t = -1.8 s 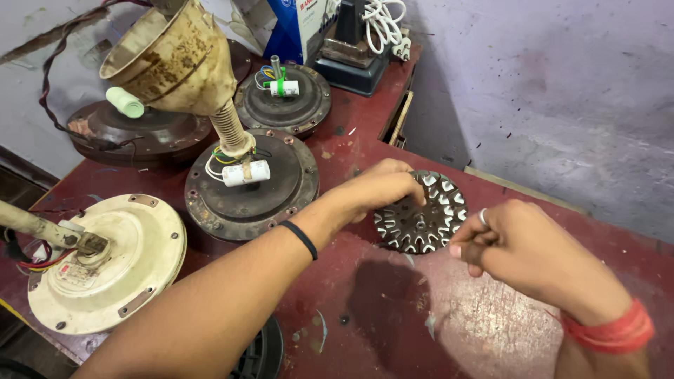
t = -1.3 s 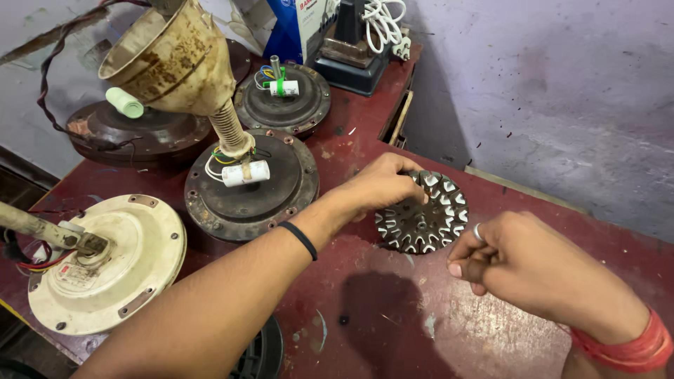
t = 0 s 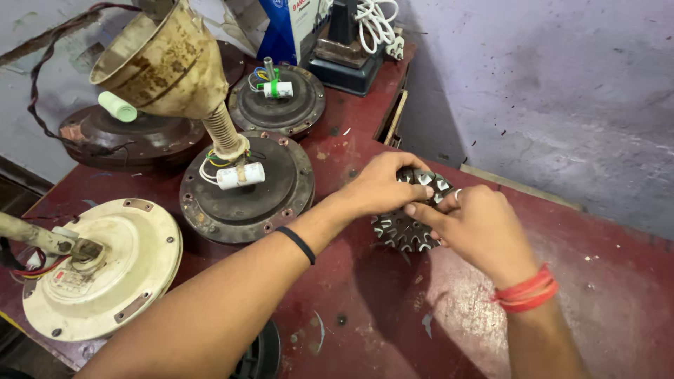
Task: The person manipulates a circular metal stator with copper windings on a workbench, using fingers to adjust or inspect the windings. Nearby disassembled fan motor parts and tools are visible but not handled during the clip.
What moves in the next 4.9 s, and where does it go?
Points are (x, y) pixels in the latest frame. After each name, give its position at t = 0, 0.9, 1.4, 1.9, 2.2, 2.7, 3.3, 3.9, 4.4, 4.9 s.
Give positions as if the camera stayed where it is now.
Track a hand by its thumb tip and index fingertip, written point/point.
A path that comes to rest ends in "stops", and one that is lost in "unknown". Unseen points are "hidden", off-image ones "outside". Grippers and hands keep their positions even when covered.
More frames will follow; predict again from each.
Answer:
thin copper wire: hidden (431, 206) (443, 178) (434, 171) (415, 188) (415, 192) (424, 193) hidden hidden hidden
left hand: (425, 193)/(424, 178) (418, 208)/(433, 175) (423, 175)/(441, 175) (414, 161)/(438, 155) (413, 162)/(437, 152) (419, 160)/(423, 151) (419, 163)/(415, 171) (421, 159)/(408, 184) (426, 161)/(431, 180) (424, 157)/(424, 175)
right hand: (414, 212)/(444, 233) (446, 214)/(438, 217) (454, 164)/(452, 169) (441, 176)/(442, 168) (416, 197)/(423, 197) (420, 205)/(425, 202) (437, 204)/(433, 197) (451, 197)/(446, 203) (450, 205)/(447, 217) (446, 227)/(441, 237)

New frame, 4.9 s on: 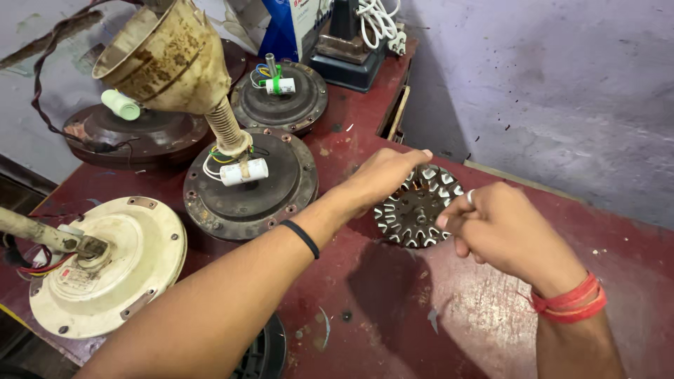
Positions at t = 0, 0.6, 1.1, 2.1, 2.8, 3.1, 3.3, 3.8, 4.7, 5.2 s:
thin copper wire: hidden hidden hidden hidden hidden hidden hidden (449, 174) (426, 189) hidden
left hand: (425, 152)/(426, 169) (423, 148)/(420, 156) (416, 155)/(426, 170) (427, 191)/(428, 173) (437, 186)/(423, 178) (426, 198)/(424, 173) (431, 178)/(442, 157) (436, 164)/(448, 169) (422, 165)/(428, 165) (427, 148)/(428, 174)
right hand: (449, 222)/(444, 232) (440, 248)/(448, 264) (438, 269)/(460, 292) outside (433, 213)/(431, 221) (454, 212)/(441, 215) (460, 168)/(456, 173) (460, 167)/(459, 167) (438, 197)/(439, 199) (443, 219)/(440, 225)

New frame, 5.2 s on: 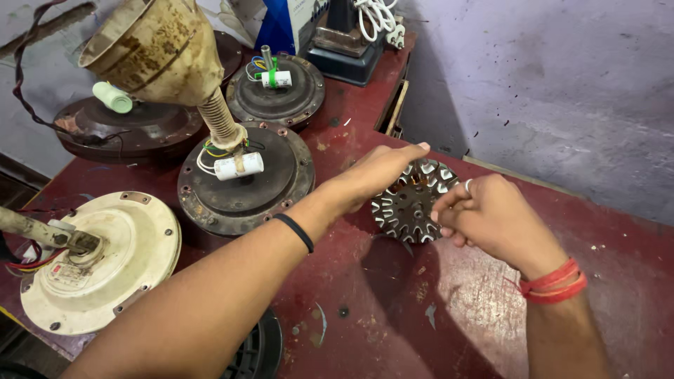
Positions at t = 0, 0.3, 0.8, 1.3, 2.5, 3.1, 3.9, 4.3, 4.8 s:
thin copper wire: hidden hidden hidden hidden hidden hidden (451, 175) (427, 176) (416, 186)
left hand: (426, 143)/(427, 169) (427, 156)/(428, 176) (432, 162)/(433, 160) (423, 188)/(426, 166) (432, 189)/(421, 165) (417, 194)/(434, 154) (444, 173)/(447, 169) (427, 152)/(438, 152) (424, 153)/(429, 145)
right hand: (442, 215)/(439, 222) (441, 233)/(444, 241) (441, 253)/(441, 260) (418, 314)/(409, 317) (431, 222)/(433, 218) (464, 179)/(457, 180) (463, 161)/(468, 158) (430, 188)/(434, 175) (420, 202)/(420, 197)

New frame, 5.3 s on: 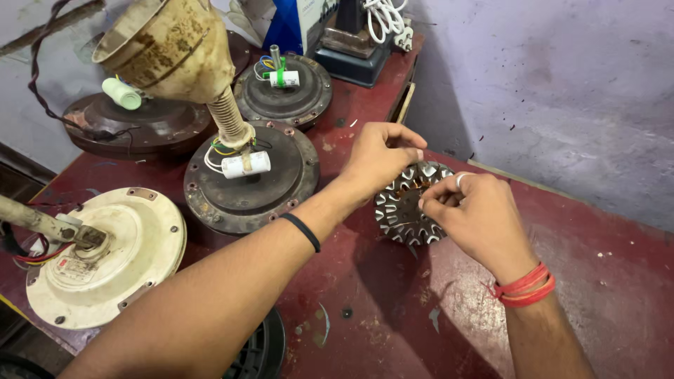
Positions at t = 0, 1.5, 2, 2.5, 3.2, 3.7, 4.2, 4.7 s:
thin copper wire: (420, 187) hidden hidden hidden hidden (383, 266) hidden hidden
left hand: (417, 154)/(422, 147) (421, 172)/(419, 185) (418, 176)/(420, 186) (425, 183)/(429, 175) (432, 190)/(427, 173) (425, 177)/(413, 178) (430, 178)/(422, 177) (436, 185)/(422, 181)
right hand: (429, 205)/(430, 202) (453, 214)/(448, 217) (455, 233)/(460, 241) (456, 244)/(457, 254) (436, 323)/(420, 319) (440, 197)/(456, 166) (425, 205)/(445, 206) (434, 229)/(444, 234)

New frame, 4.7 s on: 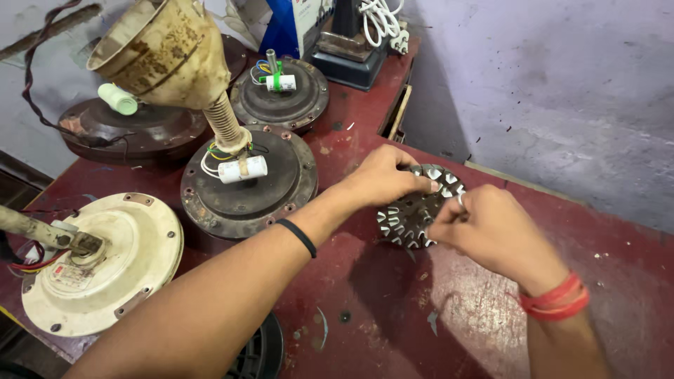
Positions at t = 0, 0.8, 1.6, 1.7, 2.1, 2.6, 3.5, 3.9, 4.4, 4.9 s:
thin copper wire: hidden hidden hidden hidden (451, 179) (425, 184) (430, 185) (428, 185) (426, 187) hidden
left hand: (433, 187)/(419, 183) (433, 188)/(414, 179) (425, 195)/(436, 157) (428, 179)/(441, 162) (449, 176)/(436, 175) (431, 168)/(432, 151) (422, 156)/(417, 151) (418, 156)/(416, 152) (413, 154)/(420, 169) (413, 156)/(422, 175)
right hand: (431, 231)/(442, 236) (425, 211)/(438, 212) (456, 179)/(452, 178) (452, 177)/(451, 173) (453, 169)/(468, 168) (430, 198)/(429, 186) (439, 198)/(440, 191) (439, 196)/(445, 191) (436, 194)/(439, 188) (438, 208)/(442, 203)

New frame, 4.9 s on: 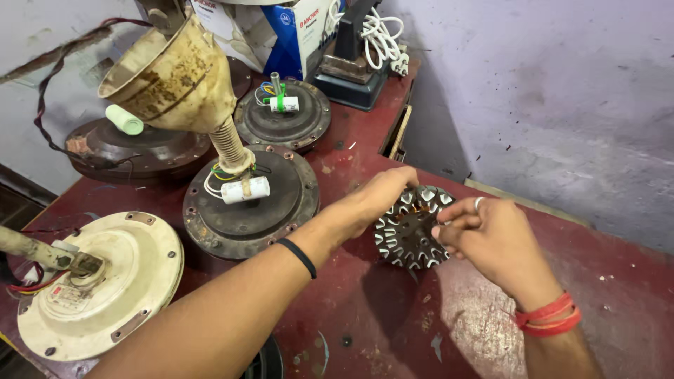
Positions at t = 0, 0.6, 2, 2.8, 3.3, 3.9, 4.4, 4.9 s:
round metal stator with white slots: (418, 227) (418, 230) (418, 230) (418, 229) (420, 229) (420, 230) (426, 211) (448, 245)
left hand: (412, 178)/(421, 197) (429, 213)/(422, 220) (425, 218)/(425, 196) (424, 215)/(418, 195) (429, 212)/(425, 195) (431, 215)/(426, 193) (442, 194)/(435, 152) (434, 178)/(470, 148)
right hand: (437, 230)/(441, 225) (448, 237)/(444, 234) (456, 270)/(452, 274) (462, 283)/(452, 283) (443, 309)/(441, 306) (383, 336)/(390, 327) (437, 251)/(441, 273) (434, 260)/(435, 277)

